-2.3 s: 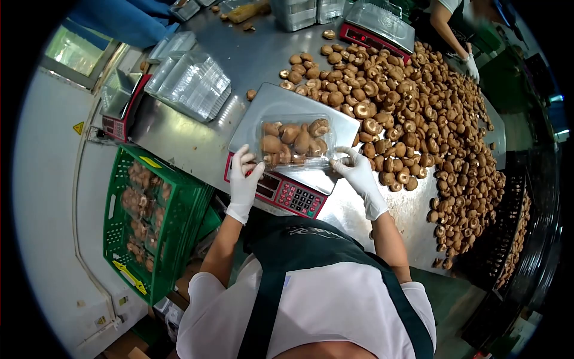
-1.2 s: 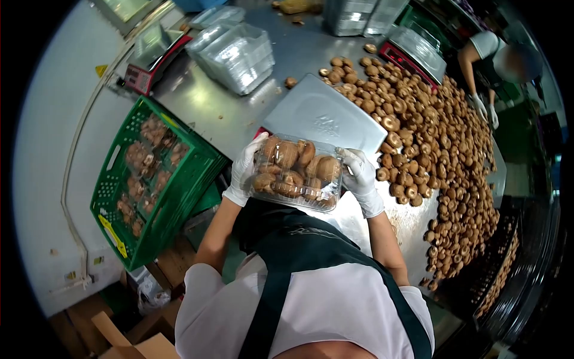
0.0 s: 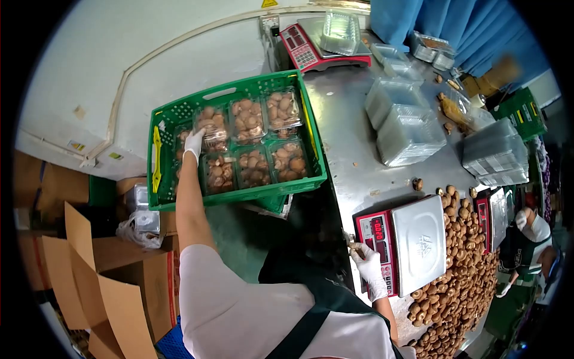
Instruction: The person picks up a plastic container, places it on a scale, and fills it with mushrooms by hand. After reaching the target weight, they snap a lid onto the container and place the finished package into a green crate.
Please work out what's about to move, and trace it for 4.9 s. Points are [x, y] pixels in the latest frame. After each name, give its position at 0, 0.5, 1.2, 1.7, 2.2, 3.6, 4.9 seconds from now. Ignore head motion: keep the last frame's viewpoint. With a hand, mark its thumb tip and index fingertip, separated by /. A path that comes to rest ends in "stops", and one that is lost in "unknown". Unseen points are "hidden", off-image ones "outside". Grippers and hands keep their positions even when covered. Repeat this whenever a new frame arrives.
clear plastic clamshell container: [212, 127] [238, 130] hidden hidden hidden hidden hidden
small bunch of brown mushrooms: hidden [385, 332] [385, 332] [395, 322] [405, 311] hidden hidden
brown mushroom: hidden hidden hidden hidden hidden [399, 333] [399, 354]
left hand: [204, 128]/[200, 128] [375, 109]/[378, 101] [417, 104]/[417, 95] unknown
right hand: [351, 252]/[351, 246] [368, 267]/[370, 262] [383, 332]/[384, 329] unknown

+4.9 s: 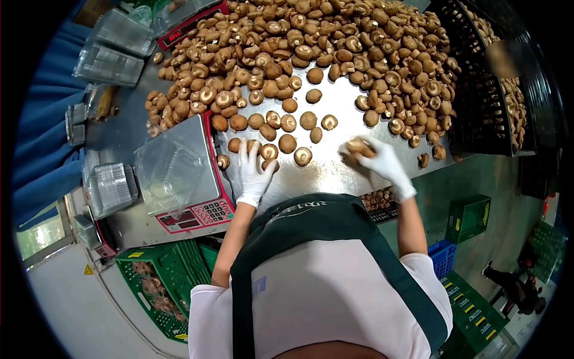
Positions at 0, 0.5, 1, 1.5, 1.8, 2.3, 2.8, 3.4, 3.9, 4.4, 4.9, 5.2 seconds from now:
double handful of brown mushrooms: hidden hidden hidden hidden hidden [282, 148] [288, 145] [286, 169] [280, 174] [183, 157] [175, 183] [174, 183]
brown mushroom: [316, 135] [316, 135] [359, 164] hidden hidden hidden hidden hidden hidden hidden hidden hidden
left hand: [274, 162]/[258, 142] [260, 161]/[238, 142] [282, 159]/[264, 140] [255, 122]/[239, 111] [264, 146]/[256, 130] [255, 161]/[237, 145] [290, 143]/[275, 108] [287, 194]/[276, 153] [286, 194]/[264, 153] [201, 178]/[151, 139] [161, 195]/[151, 173] [236, 206]/[238, 189]
right hand: [358, 158]/[356, 138] [370, 155]/[371, 142] [357, 170]/[353, 153] [339, 126]/[339, 116] [286, 107]/[290, 103] [386, 181]/[387, 166] [307, 152]/[309, 109] [306, 182]/[290, 147] [288, 183]/[276, 151] [198, 164]/[172, 130] [203, 153]/[195, 141] [281, 147]/[282, 131]

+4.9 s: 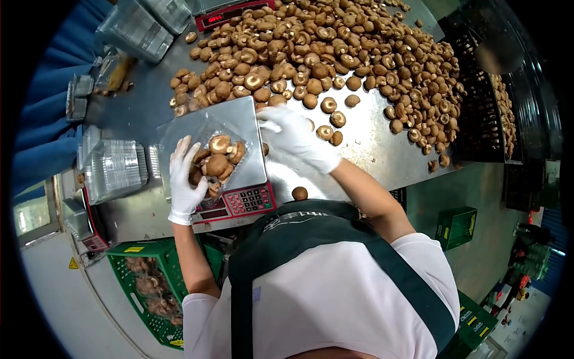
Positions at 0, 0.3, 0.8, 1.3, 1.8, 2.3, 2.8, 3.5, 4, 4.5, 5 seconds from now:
clear plastic clamshell container: [208, 157] [206, 157] [206, 157] [206, 157] [206, 157] [206, 157] [207, 150] [206, 157] [212, 163] [203, 239] [148, 319]
double handful of brown mushrooms: [216, 163] [215, 163] [215, 163] [215, 163] [215, 163] [208, 158] [212, 160] [204, 159] [210, 166] [200, 244] [148, 321]
brown mushroom: [325, 133] [322, 133] [397, 190] hidden hidden hidden hidden hidden hidden hidden hidden
brown mushroom: [306, 125] [306, 125] [306, 125] [313, 101] [301, 134] [188, 162] hidden hidden hidden hidden hidden
brown mushroom: [337, 119] [337, 119] [337, 119] [328, 103] [333, 115] [217, 141] hidden hidden hidden hidden hidden
brown mushroom: [300, 193] [300, 193] [297, 168] [294, 165] hidden hidden hidden hidden hidden hidden hidden
left hand: [203, 173]/[198, 145] [291, 191]/[294, 174] [299, 175]/[299, 160] [314, 118]/[313, 92] [305, 143]/[298, 122] [192, 165]/[175, 152] [140, 159]/[139, 156] [198, 196]/[185, 191] [209, 202]/[200, 198] [185, 237]/[170, 226] [158, 306]/[156, 294]
right hand: [264, 132]/[258, 118] [323, 142]/[324, 127] [393, 198]/[393, 181] [330, 118]/[330, 98] [334, 118]/[325, 112] [217, 143]/[211, 122] [296, 123]/[294, 117] [244, 147]/[242, 143] [257, 156]/[255, 149] [232, 192]/[223, 189] [206, 257]/[202, 255]

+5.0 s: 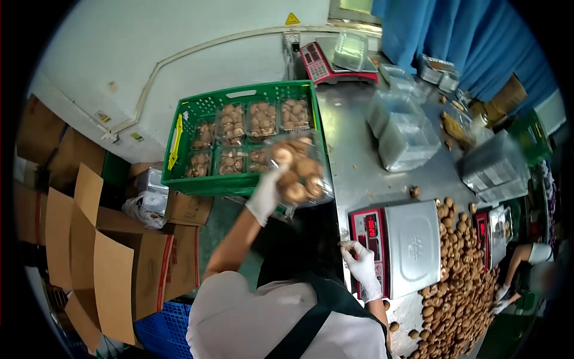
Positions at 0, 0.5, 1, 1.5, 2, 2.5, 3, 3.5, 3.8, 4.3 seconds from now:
clear plastic clamshell container: [299, 169] [198, 120] [222, 124] hidden hidden hidden hidden hidden hidden hidden
clear plastic clamshell container: hidden hidden hidden [401, 134] [459, 135] [411, 235] stops
double handful of brown mushrooms: [299, 170] [198, 120] [222, 124] hidden hidden hidden hidden hidden hidden hidden
cluster of brown mushrooms: hidden hidden hidden hidden hidden hidden hidden [420, 358] [422, 338] [411, 336]
left hand: [283, 164]/[291, 161] [215, 127]/[205, 123] [414, 152]/[419, 138] [410, 127]/[410, 125] [460, 149]/[468, 138] [400, 263]/[409, 258] [432, 333]/[442, 329] [415, 353]/[430, 356] [406, 333]/[418, 337] [430, 333]/[446, 329]
right hand: [343, 249]/[344, 245] [352, 248]/[351, 246] [368, 269]/[368, 267] [373, 315]/[371, 312] [375, 334]/[375, 330] [388, 351]/[389, 347] outside [416, 356]/outside [415, 338]/[421, 340] outside

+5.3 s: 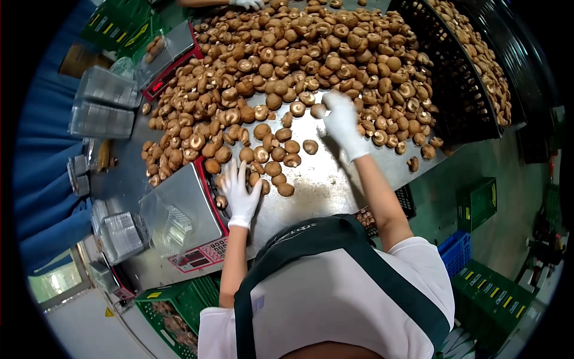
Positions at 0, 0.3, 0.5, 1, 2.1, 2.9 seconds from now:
cluster of brown mushrooms: [272, 166] [270, 165] [272, 181] [276, 192] [279, 189] [286, 183]
brown mushroom: hidden hidden hidden hidden [300, 156] [343, 206]
left hand: [262, 182]/[244, 162] [282, 174]/[272, 148] [279, 197]/[274, 177] [265, 196]/[244, 178] [269, 203]/[266, 187] [298, 206]/[288, 181]
right hand: [319, 113]/[321, 100] [309, 140]/[315, 126] [285, 178]/[287, 164] [299, 137]/[299, 118] [297, 163]/[295, 155] [338, 201]/[333, 204]

